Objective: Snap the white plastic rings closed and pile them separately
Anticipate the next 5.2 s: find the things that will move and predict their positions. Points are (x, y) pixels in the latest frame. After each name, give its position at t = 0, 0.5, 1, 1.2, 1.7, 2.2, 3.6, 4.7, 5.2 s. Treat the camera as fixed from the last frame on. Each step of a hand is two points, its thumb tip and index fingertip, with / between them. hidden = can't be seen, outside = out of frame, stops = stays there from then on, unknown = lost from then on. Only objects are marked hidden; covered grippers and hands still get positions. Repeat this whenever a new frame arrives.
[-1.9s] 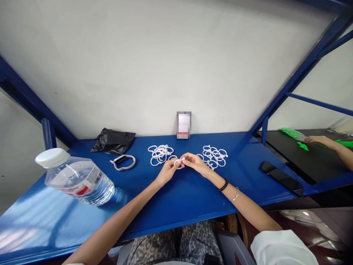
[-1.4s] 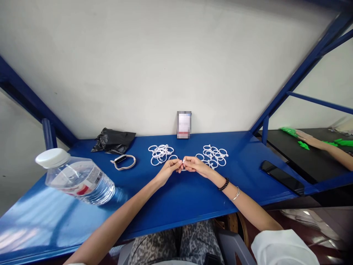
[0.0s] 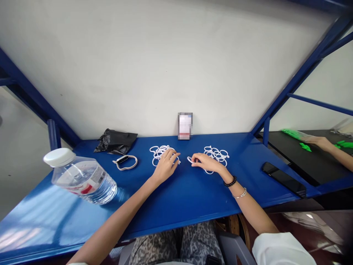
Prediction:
white plastic ring: (191, 160) (186, 168) (186, 166) (182, 159) hidden hidden hidden hidden hidden
white plastic ring: hidden hidden hidden hidden hidden (191, 158) (169, 155) hidden hidden
left hand: (178, 159)/(182, 154) (187, 163)/(185, 170) (184, 163)/(175, 174) (181, 158)/(178, 169) (171, 155)/(170, 155) (180, 159)/(181, 155) (173, 154)/(172, 157) (187, 167)/(185, 175) (182, 163)/(177, 171)
right hand: (191, 164)/(193, 165) (184, 162)/(188, 170) (191, 154)/(197, 169) (189, 153)/(183, 162) (209, 147)/(212, 149) (191, 154)/(194, 160) (208, 152)/(200, 153) (187, 163)/(187, 168) (192, 161)/(195, 165)

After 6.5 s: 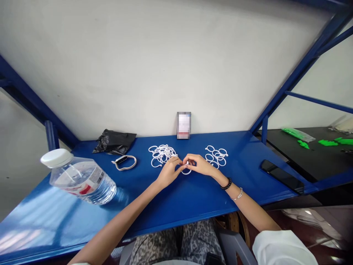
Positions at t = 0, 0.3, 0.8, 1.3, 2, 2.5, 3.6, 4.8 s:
white plastic ring: (186, 169) (183, 163) (185, 165) (172, 159) hidden hidden hidden hidden
white plastic ring: hidden hidden hidden hidden (193, 150) (183, 165) hidden hidden
white plastic ring: hidden hidden hidden hidden hidden (209, 157) (203, 158) (185, 165)
left hand: (187, 165)/(184, 168) (187, 164)/(184, 169) (183, 165)/(181, 170) (178, 157)/(176, 160) (178, 158)/(181, 155) (186, 165)/(183, 173) (169, 152)/(171, 150) (183, 162)/(179, 170)
right hand: (185, 166)/(184, 165) (185, 164)/(183, 162) (188, 163)/(190, 168) (194, 150)/(193, 149) (194, 151)/(194, 152) (185, 162)/(185, 166) (203, 155)/(203, 156) (189, 160)/(192, 167)

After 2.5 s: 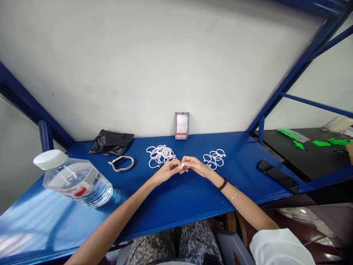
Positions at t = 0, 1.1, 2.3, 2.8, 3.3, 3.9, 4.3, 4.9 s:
white plastic ring: (207, 158) (201, 159) (183, 166) (171, 156) hidden hidden hidden hidden
white plastic ring: hidden hidden hidden hidden (208, 153) (187, 166) (183, 166) (181, 167)
left hand: (184, 166)/(181, 173) (168, 152)/(169, 150) (181, 163)/(177, 171) (175, 154)/(175, 158) (169, 153)/(172, 151) (186, 169)/(188, 164) (183, 166)/(183, 170) (179, 164)/(174, 172)
right hand: (183, 163)/(183, 166) (202, 155)/(201, 157) (187, 161)/(191, 167) (197, 151)/(194, 150) (209, 150)/(208, 152) (184, 164)/(187, 160) (182, 160)/(185, 167) (188, 163)/(194, 171)

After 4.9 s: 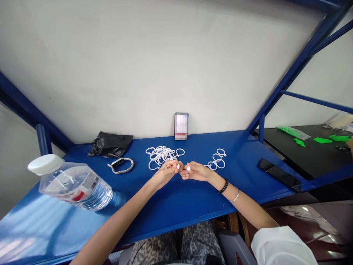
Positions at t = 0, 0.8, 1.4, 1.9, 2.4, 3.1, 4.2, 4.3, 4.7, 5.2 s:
white plastic ring: hidden (203, 167) (186, 169) (187, 167) (183, 160) hidden hidden hidden hidden hidden
white plastic ring: (221, 152) (221, 152) (221, 152) (221, 152) (221, 152) hidden (183, 165) (183, 164) (181, 162) hidden
left hand: (179, 165)/(174, 172) (168, 154)/(168, 152) (185, 166)/(183, 168) (185, 164)/(181, 176) (179, 162)/(175, 171) (168, 155)/(170, 153) (183, 165)/(183, 168) (184, 165)/(183, 171) (181, 163)/(176, 170) (177, 158)/(176, 163)
right hand: (188, 163)/(194, 171) (203, 164)/(205, 164) (182, 169)/(182, 167) (185, 156)/(179, 159) (191, 147)/(183, 154) unknown

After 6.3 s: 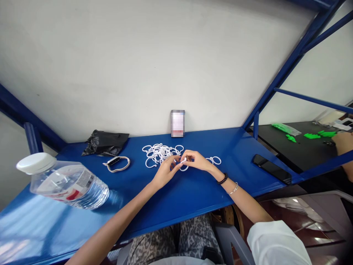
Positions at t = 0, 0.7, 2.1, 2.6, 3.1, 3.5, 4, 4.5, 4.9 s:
white plastic ring: (209, 160) (209, 160) (184, 159) (180, 165) (180, 166) (181, 159) hidden hidden hidden
white plastic ring: (217, 160) (217, 160) (217, 160) (217, 160) (217, 160) (217, 160) (217, 160) (197, 158) (184, 163)
left hand: (182, 163)/(181, 160) (183, 160)/(175, 171) (183, 164)/(181, 162) (184, 164)/(180, 171) (180, 162)/(176, 169) (180, 160)/(181, 168) (166, 154)/(170, 151) (174, 160)/(179, 158) (183, 166)/(183, 164)
right hand: (182, 162)/(182, 162) (188, 151)/(182, 157) (184, 156)/(184, 154) (181, 162)/(183, 166) (182, 159)/(189, 165) (185, 158)/(183, 159) (214, 157)/(212, 153) (197, 156)/(199, 156) (183, 165)/(184, 163)

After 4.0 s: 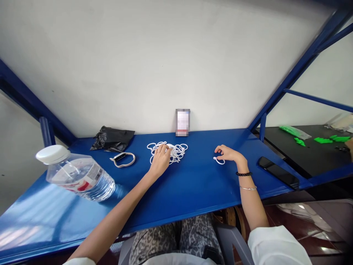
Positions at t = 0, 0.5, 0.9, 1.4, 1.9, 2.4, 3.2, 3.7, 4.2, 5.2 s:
white plastic ring: (183, 146) (183, 146) (183, 146) (183, 146) (183, 146) (183, 146) (180, 142) (186, 138) (189, 147) (187, 152)
white plastic ring: (220, 160) (200, 158) (188, 162) (187, 164) (172, 153) hidden hidden hidden hidden hidden
left hand: (170, 152)/(174, 150) (177, 159)/(182, 156) (186, 165)/(187, 163) (187, 163)/(183, 172) (174, 149)/(173, 158) (169, 150)/(169, 146) (192, 162)/(192, 154) (188, 159)/(189, 153) (181, 156)/(181, 153) (187, 156)/(188, 154)
right hand: (218, 158)/(216, 154) (200, 156)/(202, 156) (186, 164)/(187, 162) (184, 167)/(190, 171) (195, 147)/(186, 149) (195, 147)/(191, 146) (184, 144)/(181, 144) (185, 141)/(185, 143) (187, 148)/(187, 144) (183, 159)/(188, 154)

